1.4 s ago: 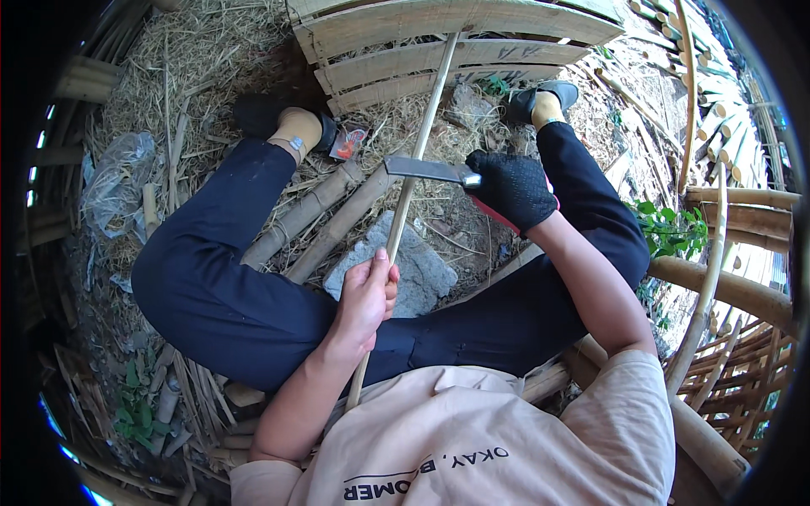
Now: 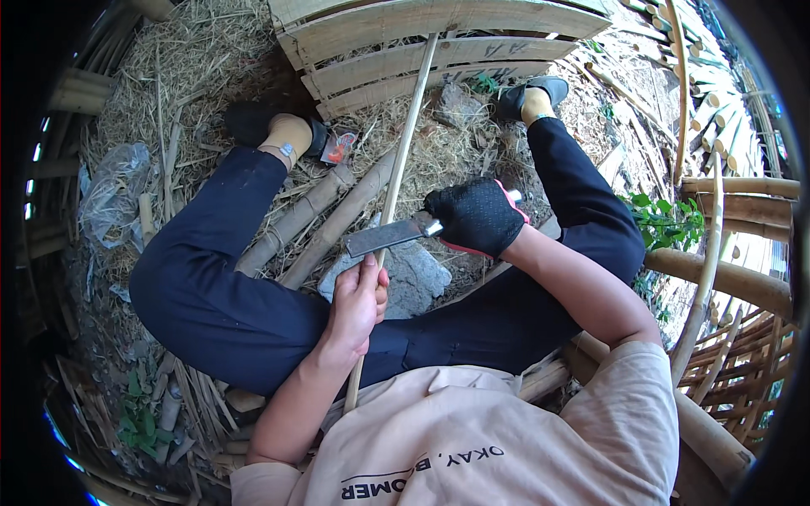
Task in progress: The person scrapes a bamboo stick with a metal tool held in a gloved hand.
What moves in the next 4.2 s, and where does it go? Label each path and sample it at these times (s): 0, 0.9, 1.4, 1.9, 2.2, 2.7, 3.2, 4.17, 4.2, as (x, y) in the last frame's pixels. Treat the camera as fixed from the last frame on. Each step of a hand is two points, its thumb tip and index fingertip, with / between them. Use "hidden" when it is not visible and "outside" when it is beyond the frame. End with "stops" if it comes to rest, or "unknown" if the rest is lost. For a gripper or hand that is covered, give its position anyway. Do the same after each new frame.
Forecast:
flat metal-bladed knife: (410, 230) (467, 130) (414, 208) (451, 139) (425, 160) (415, 189) (397, 233) (398, 222) (399, 221)
right hand: (443, 225)/(444, 216) (479, 152)/(487, 146) (452, 202)/(450, 197) (475, 151)/(478, 149) (451, 179)/(459, 166) (443, 210)/(454, 191) (442, 228)/(441, 221) (435, 221)/(438, 214) (436, 219)/(439, 213)

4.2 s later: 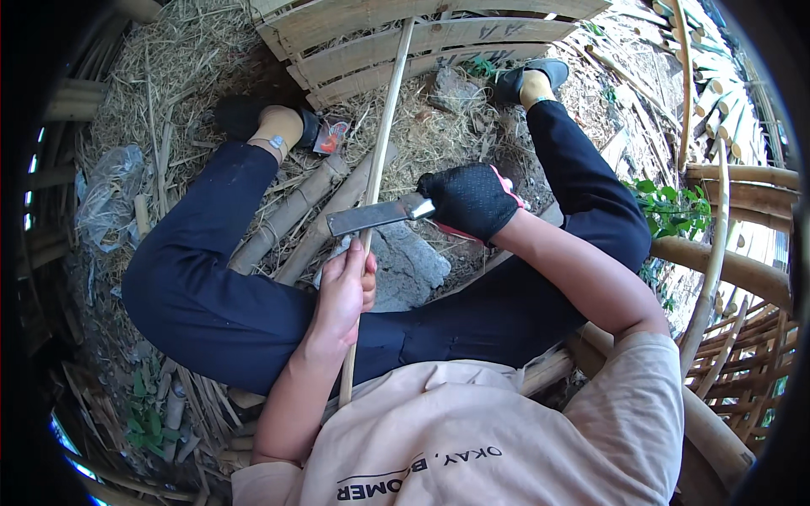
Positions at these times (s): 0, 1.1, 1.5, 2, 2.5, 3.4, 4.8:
flat metal-bladed knife: (394, 211) (419, 152) (431, 140) (406, 188) (442, 128) (451, 120) (417, 160)
right hand: (432, 208)/(435, 201) (458, 162)/(454, 158) (463, 150)/(462, 145) (443, 184)/(443, 177) (465, 142)/(469, 135) (480, 140)/(480, 133) (447, 169)/(452, 161)

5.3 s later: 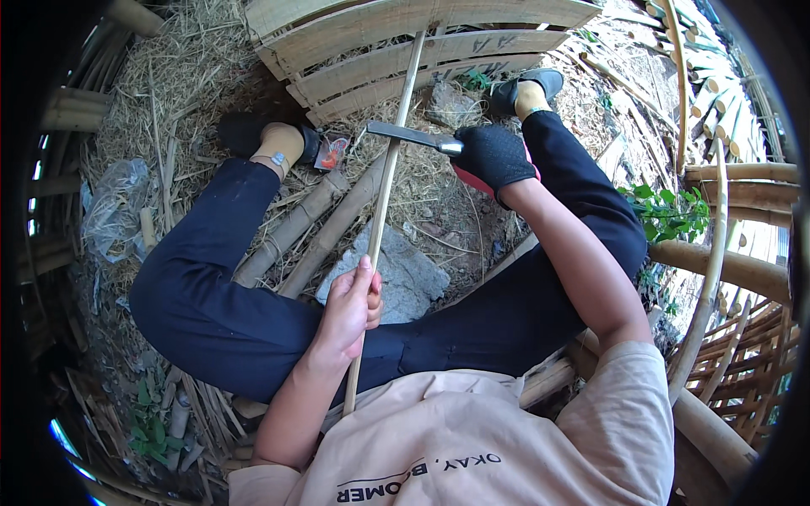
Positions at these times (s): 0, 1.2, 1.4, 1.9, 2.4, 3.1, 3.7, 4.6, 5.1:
flat metal-bladed knife: (427, 139) (445, 121) (420, 145) (410, 162) (433, 139) (450, 117) (416, 157) (411, 169) (419, 161)
right hand: (460, 154)/(460, 149) (468, 142)/(470, 137) (447, 160)/(449, 151) (450, 169)/(449, 165) (455, 154)/(461, 148) (474, 135)/(476, 131) (450, 164)/(451, 158) (449, 176)/(448, 171) (453, 167)/(453, 163)

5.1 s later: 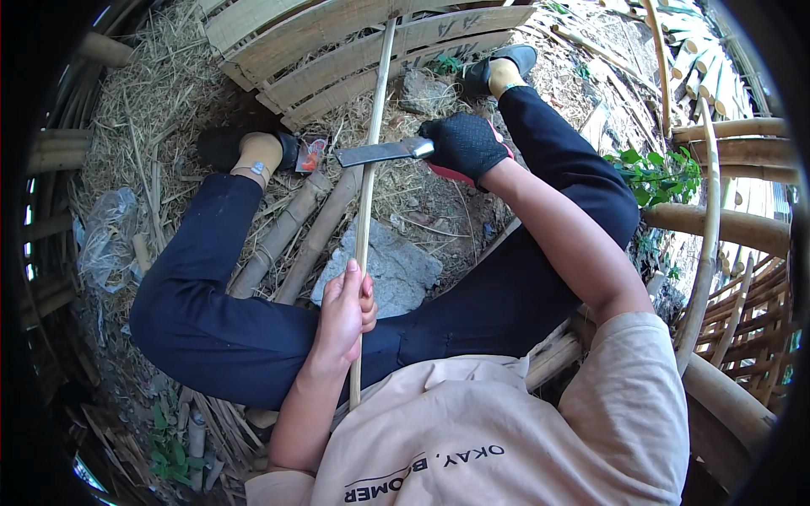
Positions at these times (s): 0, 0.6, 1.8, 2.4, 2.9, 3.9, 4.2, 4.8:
thin bamboo stick: (364, 210) (364, 215) (356, 216) (346, 220) (353, 220) stops
flat metal-bladed knife: (397, 151) (444, 96) (428, 95) (384, 190) (421, 121) (392, 161) (377, 204) (399, 139)
left hand: (349, 258)/(364, 291) (351, 264)/(364, 295) (344, 256)/(359, 285) (337, 241)/(353, 269) (342, 243)/(358, 273) (344, 244)/(360, 273) stops
right hand: (432, 153)/(432, 148) (462, 112)/(465, 108) (445, 121)/(452, 116) (417, 188)/(421, 179) (442, 136)/(447, 128) (420, 168)/(423, 160) (410, 202)/(413, 191) (425, 153)/(429, 144)

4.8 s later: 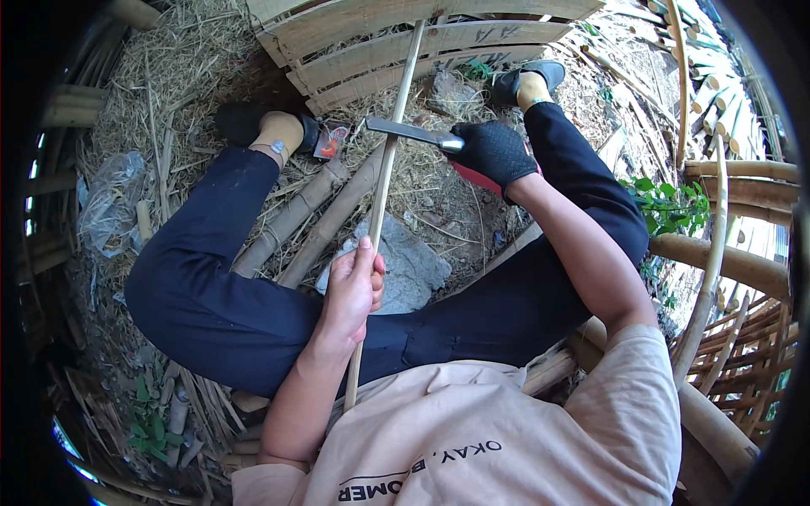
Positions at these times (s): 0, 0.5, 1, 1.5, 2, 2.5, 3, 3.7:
flat metal-bladed knife: (427, 137) (397, 198) (409, 172) (446, 123) (403, 197) (420, 143) (402, 213) (422, 155)
right hand: (451, 155)/(455, 146) (439, 200)/(442, 193) (448, 175)/(446, 171) (474, 141)/(474, 134) (440, 199)/(442, 191) (459, 161)/(456, 154) (433, 208)/(440, 197) (454, 169)/(460, 162)

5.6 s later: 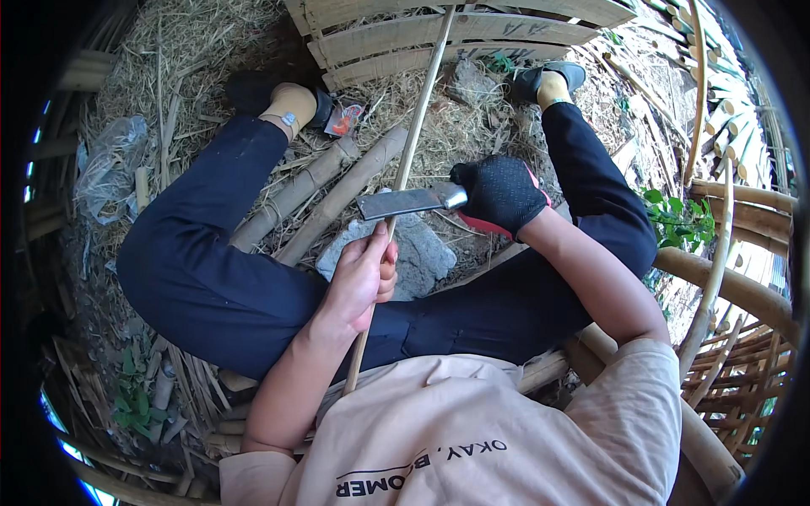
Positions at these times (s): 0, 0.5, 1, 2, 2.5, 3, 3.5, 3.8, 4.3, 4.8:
flat metal-bladed knife: (424, 199) (454, 135) (418, 188) (466, 125) (406, 210) (439, 142) (411, 202) (432, 157) (419, 199) (423, 192)
right hand: (457, 203)/(461, 191) (480, 155)/(484, 147) (457, 195)/(462, 186) (485, 146)/(491, 137) (441, 211)/(447, 199) (461, 164)/(465, 154) (452, 200)/(451, 193) (465, 173)/(470, 165) (452, 201)/(455, 188) (464, 190)/(462, 182)

